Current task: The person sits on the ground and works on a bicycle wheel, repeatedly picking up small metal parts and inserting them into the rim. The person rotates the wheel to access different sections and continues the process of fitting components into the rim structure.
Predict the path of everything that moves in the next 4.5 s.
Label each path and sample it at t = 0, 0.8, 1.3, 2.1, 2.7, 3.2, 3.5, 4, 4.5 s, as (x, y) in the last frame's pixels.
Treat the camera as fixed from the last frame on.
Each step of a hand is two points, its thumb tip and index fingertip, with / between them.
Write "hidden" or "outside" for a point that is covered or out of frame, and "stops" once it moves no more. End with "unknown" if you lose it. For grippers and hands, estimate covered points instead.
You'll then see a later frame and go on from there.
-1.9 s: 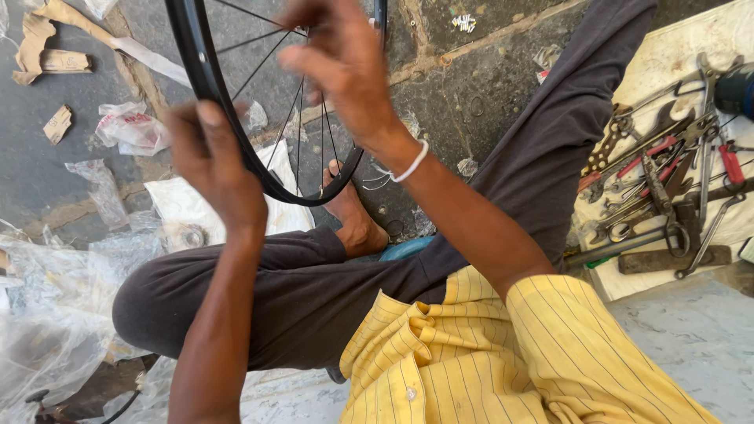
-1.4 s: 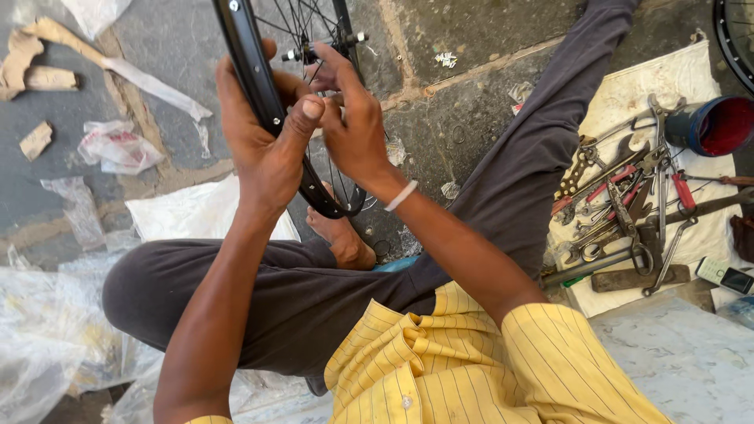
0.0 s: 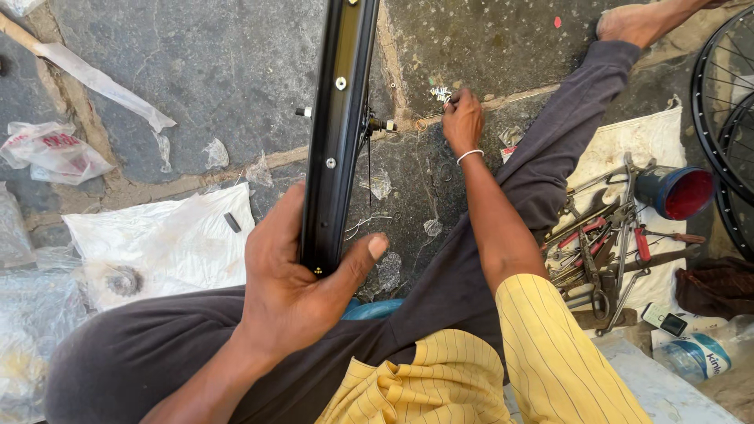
black spoked bicycle wheel: (342, 118) (344, 131) (333, 181) (340, 190) (342, 185) (348, 185) (333, 177) (326, 178) (346, 127)
left hand: (379, 236)/(349, 201) (390, 229)/(351, 198) (401, 238)/(367, 220) (336, 202)/(329, 172) (245, 209)/(252, 152) (258, 213)/(263, 161) (224, 181)/(227, 137) (358, 206)/(315, 161) (394, 218)/(344, 185)
right hand: (448, 105)/(455, 102) (452, 86)/(448, 84) (369, 239)/(375, 182) (359, 186)/(337, 183) (274, 199)/(238, 180) (288, 179)/(253, 198) (303, 163)/(298, 150) (353, 127)/(358, 102) (471, 105)/(476, 98)

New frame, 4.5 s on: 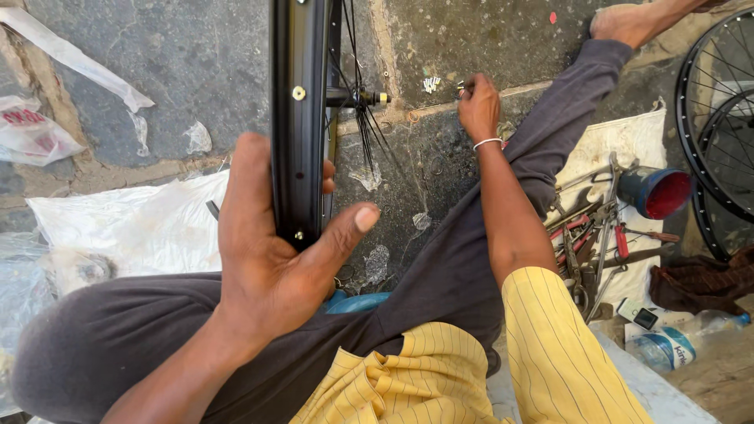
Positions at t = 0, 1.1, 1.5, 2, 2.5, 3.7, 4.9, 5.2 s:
black spoked bicycle wheel: (316, 106) (328, 174) (330, 177) (354, 191) (354, 174) (347, 165) (358, 127) (352, 118)
left hand: (372, 209)/(315, 173) (431, 248)/(381, 197) (428, 246)/(385, 200) (352, 204)/(360, 181) (271, 200)/(257, 139) (240, 198)/(232, 134) (358, 191)/(309, 162) (391, 215)/(342, 147)
right hand: (465, 91)/(470, 84) (373, 224)/(351, 182) (371, 224)/(361, 194) (376, 176)/(353, 166) (311, 216)/(279, 176) (279, 181)/(241, 180) (352, 139)/(353, 122) (351, 165)/(352, 131)

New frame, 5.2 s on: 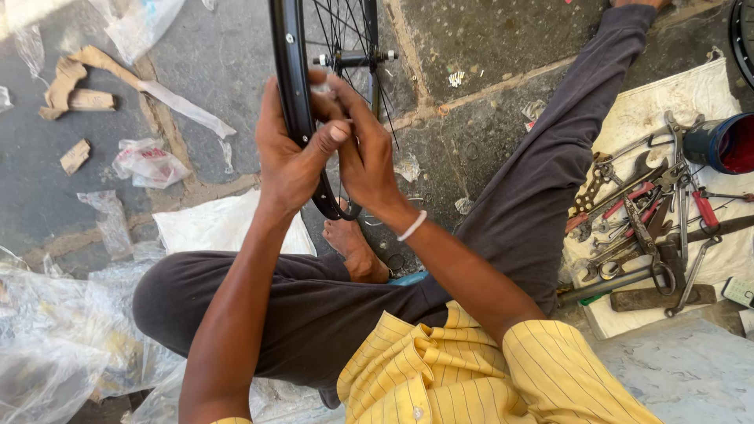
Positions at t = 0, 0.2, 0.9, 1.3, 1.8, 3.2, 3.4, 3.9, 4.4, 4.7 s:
black spoked bicycle wheel: (330, 68) (326, 68) (317, 72) (326, 78) (333, 44) (319, 109) (317, 110) (323, 103) (336, 107) (338, 102)
left hand: (350, 123)/(314, 79) (353, 125)/(319, 91) (343, 121)/(321, 84) (357, 137)/(324, 109) (377, 135)/(349, 125) (386, 127)/(353, 119) (383, 129)/(351, 117) (380, 126)/(355, 104) (294, 104)/(288, 65) (272, 105)/(272, 67)
right hand: (346, 120)/(345, 93) (354, 108)/(363, 102) (363, 104)/(366, 102) (421, 70)/(418, 61) (486, 68)/(495, 66) (360, 123)/(314, 57) (351, 124)/(314, 77) (358, 125)/(365, 113) (328, 117)/(305, 99) (305, 110)/(285, 102)

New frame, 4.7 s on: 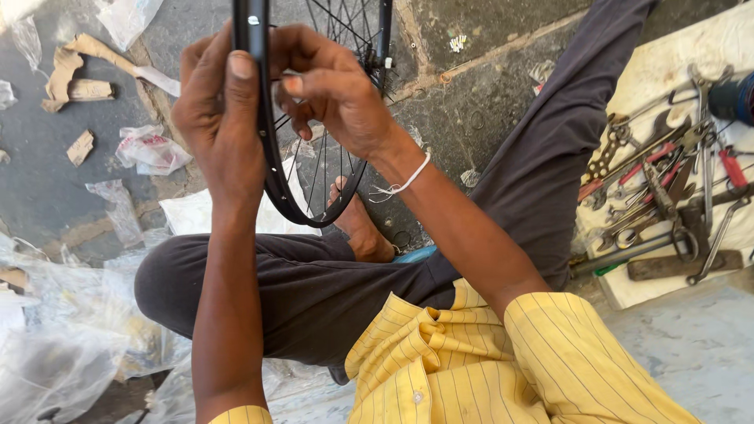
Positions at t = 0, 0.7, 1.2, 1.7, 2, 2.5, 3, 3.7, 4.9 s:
black spoked bicycle wheel: (320, 65) (335, 66) (307, 58) (308, 57) (331, 61) (309, 40) (281, 16) (322, 47) (324, 47)
left hand: (245, 67)/(244, 25) (232, 67)/(237, 29) (255, 56)/(250, 12) (267, 37)/outside (297, 71)/(280, 65) (362, 111)/(316, 76) (340, 82)/(308, 65) (400, 86)/(368, 58) (249, 59)/(254, 26)
right hand: (284, 74)/(261, 66) (276, 68)/(270, 101) (320, 49)/(317, 70) (333, 42)/(326, 60) (348, 0)/(345, 34) (492, 16)/(497, 14) (473, 47)/(475, 39) (348, 63)/(318, 32) (286, 57)/(260, 50)

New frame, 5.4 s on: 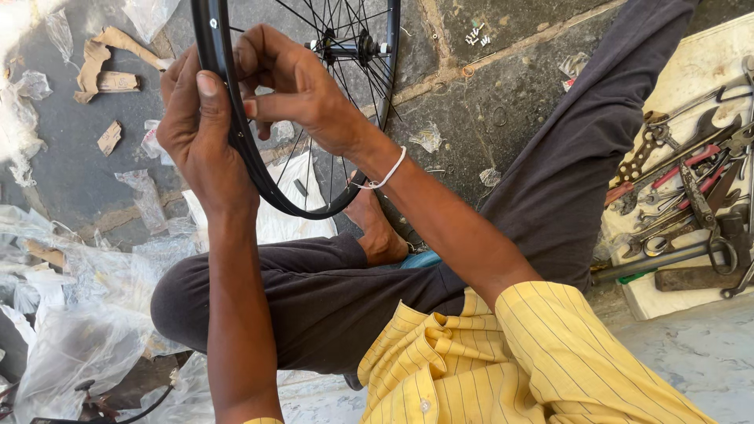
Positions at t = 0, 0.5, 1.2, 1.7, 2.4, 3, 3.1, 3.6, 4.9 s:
black spoked bicycle wheel: (318, 61) (318, 62) (318, 71) (316, 38) (306, 30) (302, 32) (301, 38) (301, 48) (305, 58)
left hand: (210, 79)/(224, 51) (211, 83)/(223, 55) (214, 79)/(225, 51) (315, 97)/(286, 65) (326, 89)/(292, 61) (321, 81)/(293, 51) (323, 90)/(300, 49) (355, 116)/(310, 113) (384, 91)/(350, 85)
right hand: (248, 89)/(233, 82) (244, 75)/(227, 82) (252, 86)/(237, 73) (360, 88)/(347, 78) (377, 61)/(382, 73) (378, 80)/(385, 52) (367, 75)/(365, 56) (497, 20)/(503, 10) (338, 91)/(303, 50)

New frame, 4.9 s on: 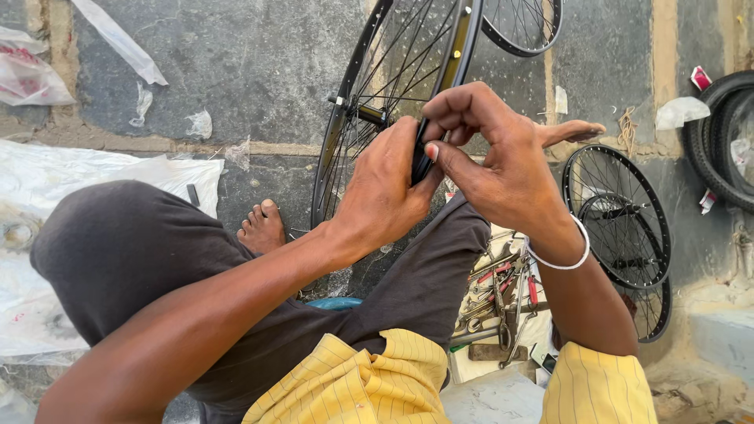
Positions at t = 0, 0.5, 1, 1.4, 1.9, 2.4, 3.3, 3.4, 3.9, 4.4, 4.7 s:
black spoked bicycle wheel: (389, 112) (376, 117) (389, 125) (396, 128) (402, 129) (387, 126) (375, 116) (379, 117) (406, 97) (388, 82) (402, 95)
left hand: (439, 161)/(417, 147) (428, 156)/(408, 143) (369, 111)/(368, 85) (366, 101)/(363, 81) (372, 102)/(367, 81) (361, 96)/(369, 74) (368, 70)/(370, 77) (399, 137)/(390, 111) (428, 158)/(402, 137) (418, 143)/(391, 118) (438, 156)/(406, 135)
right hand: (431, 148)/(431, 112) (433, 135)/(441, 128) (376, 125)/(349, 106) (360, 109)/(331, 101) (360, 119)/(335, 113) (373, 113)/(354, 136) (404, 89)/(381, 105) (411, 78)/(389, 93) (422, 144)/(427, 140) (411, 155)/(415, 150) (481, 86)/(472, 82)

